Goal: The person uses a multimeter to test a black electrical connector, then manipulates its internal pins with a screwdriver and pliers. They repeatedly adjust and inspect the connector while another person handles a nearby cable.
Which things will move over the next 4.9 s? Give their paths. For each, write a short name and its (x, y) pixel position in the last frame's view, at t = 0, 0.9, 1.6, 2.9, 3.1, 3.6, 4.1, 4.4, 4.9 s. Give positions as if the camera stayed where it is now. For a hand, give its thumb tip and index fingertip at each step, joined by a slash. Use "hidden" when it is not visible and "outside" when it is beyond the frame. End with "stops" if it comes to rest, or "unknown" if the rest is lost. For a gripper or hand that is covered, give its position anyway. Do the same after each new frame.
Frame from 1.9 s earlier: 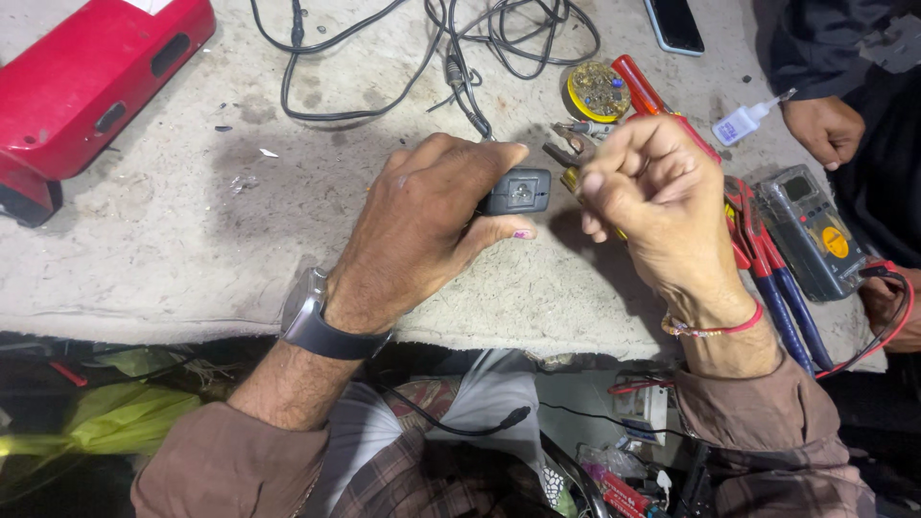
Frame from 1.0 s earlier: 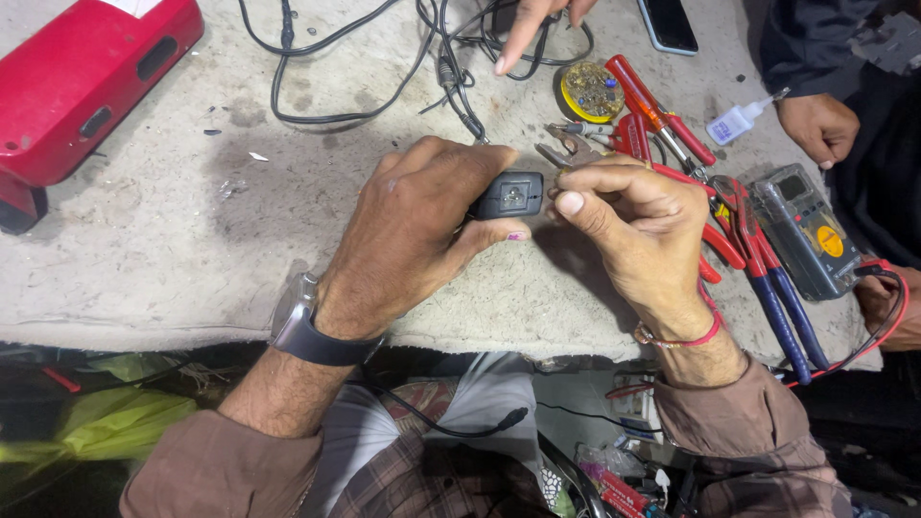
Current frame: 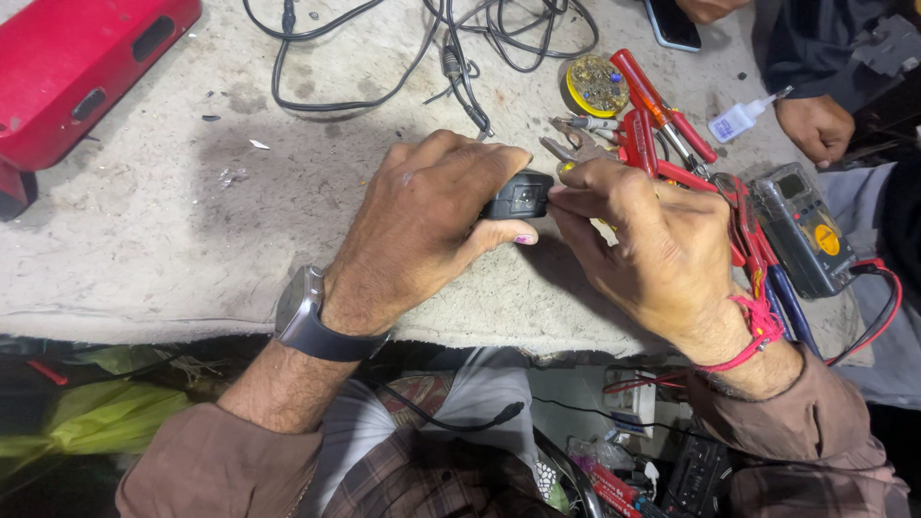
left hand: (537, 247)/(519, 158) (536, 245)/(520, 155) (536, 247)/(517, 160) (539, 256)/(510, 171) (540, 248)/(511, 168) (531, 235)/(513, 161) (536, 232)/(515, 160) (534, 238)/(511, 161) (534, 216)/(522, 161)
right hand: (560, 206)/(585, 176) (565, 235)/(572, 194) (551, 192)/(552, 173) (551, 202)/(557, 185) (552, 199)/(560, 183) (542, 224)/(539, 158) (538, 206)/(529, 164) (537, 206)/(533, 162) (550, 191)/(535, 157)

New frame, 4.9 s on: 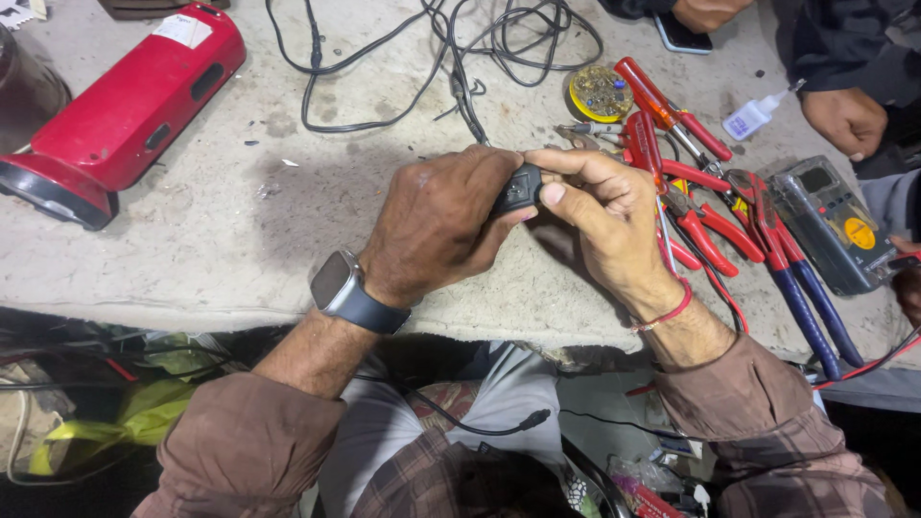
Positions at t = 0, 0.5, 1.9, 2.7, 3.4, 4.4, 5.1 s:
black power adapter: (520, 189) (521, 194) (510, 184) (494, 177) stops
small white glue bottle: (751, 117) (751, 117) (751, 117) (758, 111) (594, 148) (568, 138) (626, 117)
left hand: (529, 213)/(514, 163) (529, 219)/(518, 166) (523, 201)/(516, 156) (517, 189)/(499, 154) (518, 187)/(495, 153) (525, 196)/(499, 147) (518, 192)/(492, 156)
right hand: (548, 192)/(533, 161) (543, 189)/(532, 163) (639, 161)/(644, 129) (715, 107)/(761, 81) (589, 165)/(591, 121) (605, 143)/(565, 107) (608, 147)/(622, 99)

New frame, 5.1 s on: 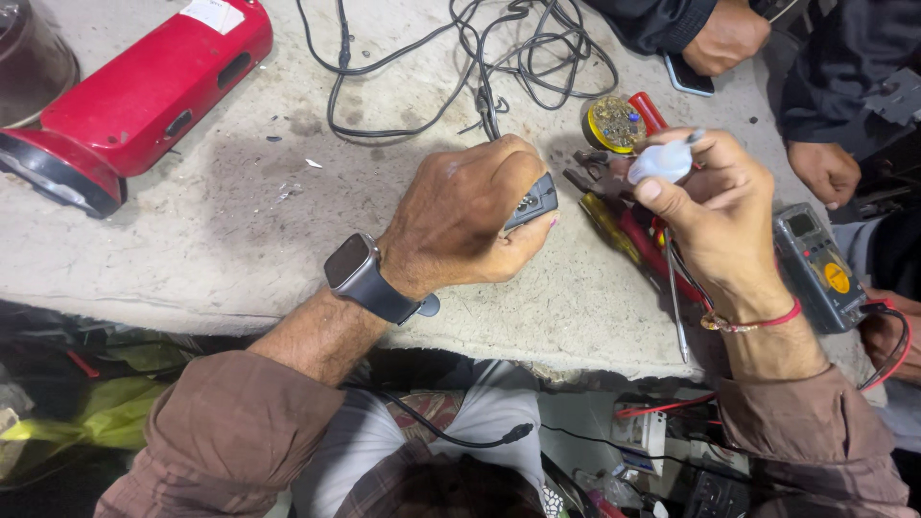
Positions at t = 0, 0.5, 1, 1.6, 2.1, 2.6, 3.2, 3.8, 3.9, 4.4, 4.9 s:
black power adapter: (532, 201) (530, 216) (527, 213) (526, 216) (527, 204) (519, 206) (515, 203) (514, 206) (517, 209) (520, 188) (486, 215)
small white glue bottle: (663, 161) (768, 154) (754, 166) (746, 163) stops
red groove-joint pliers with blue grips: (793, 297) (793, 297) (793, 297) (779, 312) (828, 331) (812, 203) (653, 200) (749, 186) (803, 121) (748, 287) (605, 259)
left hand: (549, 221)/(529, 184) (551, 226)/(539, 185) (545, 226)/(535, 186) (546, 228)/(535, 187) (548, 221)/(541, 177) (544, 223)/(537, 178) (540, 223)/(534, 173) (536, 230)/(528, 182) (535, 234)/(529, 187) (525, 211)/(534, 164) (480, 244)/(501, 202)
right hand: (637, 186)/(653, 141) (733, 143)/(758, 130) (778, 160)/(815, 156) (758, 340)/(802, 341) (782, 377)/(778, 347) (727, 287)/(804, 155) (669, 280)/(695, 151) (722, 266)/(734, 228) (738, 258)/(743, 216) (735, 296)/(720, 252) (662, 261)/(636, 207)

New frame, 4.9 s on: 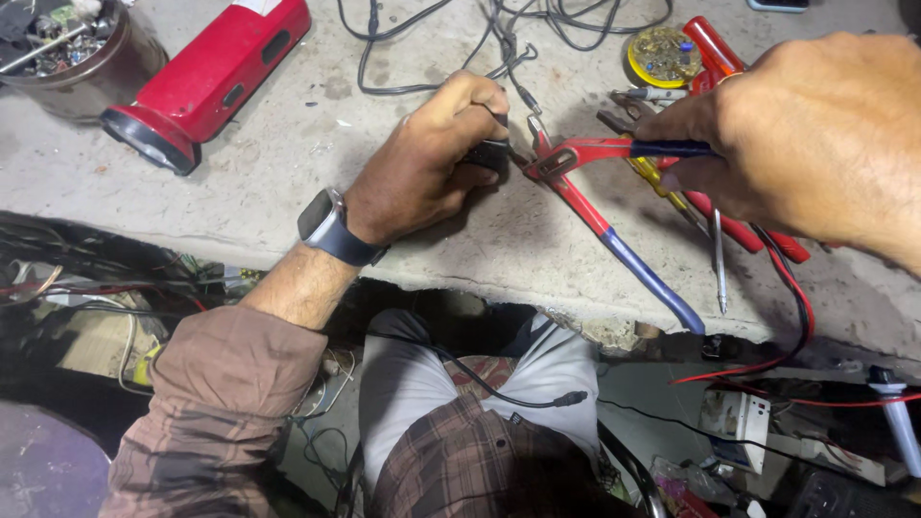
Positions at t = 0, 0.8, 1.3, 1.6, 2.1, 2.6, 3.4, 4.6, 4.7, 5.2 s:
black power adapter: (491, 151) (484, 119) (491, 115) (495, 98) (500, 96) (501, 89) (496, 88) (501, 86) stops
red groove-joint pliers with blue grips: (604, 183) (559, 172) (570, 184) (570, 195) (592, 191) (589, 182) (592, 177) (597, 175) stops
left hand: (490, 184)/(501, 135) (493, 174)/(472, 132) (473, 164)/(515, 126) (481, 151)/(497, 147) (482, 150)/(515, 142) (485, 138)/(506, 143) (503, 143)/(512, 128) (503, 126)/(508, 126) (502, 129)/(509, 126) (505, 134)/(506, 128)
right hand: (689, 190)/(663, 134) (645, 135)/(610, 89) (669, 170)/(623, 129) (659, 192)/(625, 150) (612, 254)/(636, 144) (605, 227)/(637, 133) (601, 218)/(632, 123) (610, 224)/(653, 137) (605, 223)/(648, 137) (610, 226)/(657, 136)

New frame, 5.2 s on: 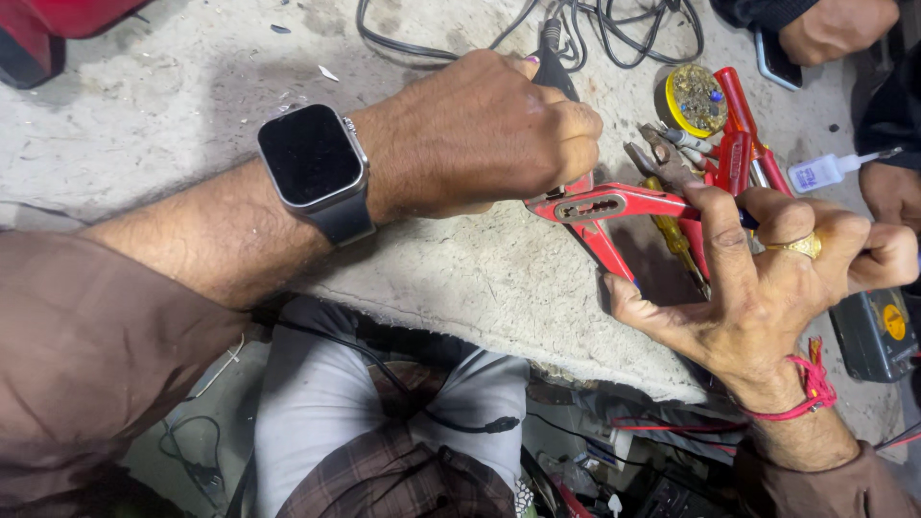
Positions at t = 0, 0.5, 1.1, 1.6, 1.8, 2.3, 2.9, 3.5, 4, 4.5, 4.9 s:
left hand: (542, 152)/(548, 146) (543, 164)/(562, 155) (545, 164)/(559, 149) (543, 169)/(575, 148) (550, 176)/(574, 149) (562, 174)/(573, 148) (551, 174)/(574, 150) (539, 160)/(552, 147) (529, 139)/(543, 141) (536, 139)/(555, 140) (517, 143)/(546, 146)
right hand: (619, 280)/(704, 200) (618, 282)/(694, 196) (620, 276)/(691, 197) (622, 271)/(694, 194) (622, 272)/(699, 190) (625, 272)/(699, 195) (623, 278)/(701, 193) (625, 273)/(700, 200) (625, 273)/(701, 191) (621, 277)/(700, 189) (622, 273)/(695, 182)

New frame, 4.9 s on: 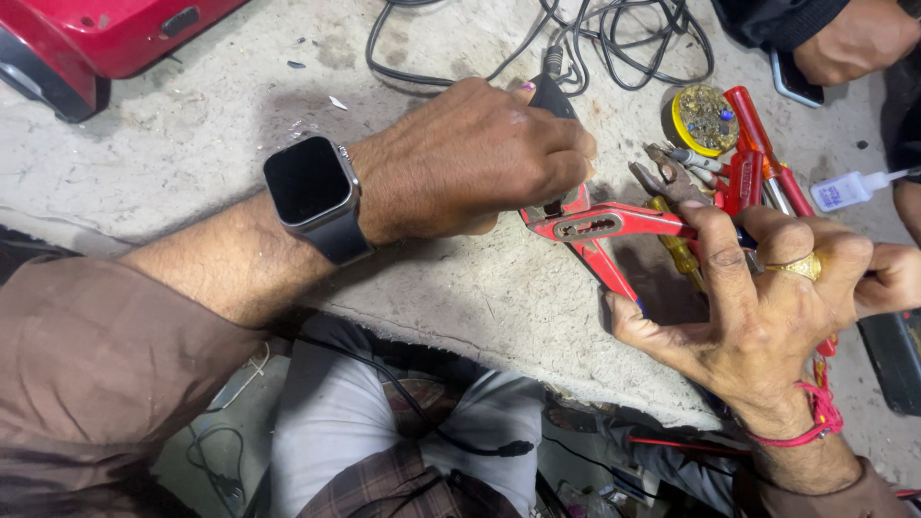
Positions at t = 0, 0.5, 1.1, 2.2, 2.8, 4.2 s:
black power adapter: (553, 104) (557, 114) (555, 102) (552, 108) (545, 171) (545, 180)
left hand: (513, 165)/(541, 168) (535, 219)/(573, 171) (528, 201)/(572, 168) (541, 182)/(548, 176) (493, 178)/(586, 174) (506, 174)/(577, 167)
right hand: (625, 293)/(694, 202) (623, 294)/(692, 214) (621, 291)/(696, 204) (623, 292)/(695, 202) (624, 293)/(703, 215) (626, 292)/(703, 220)

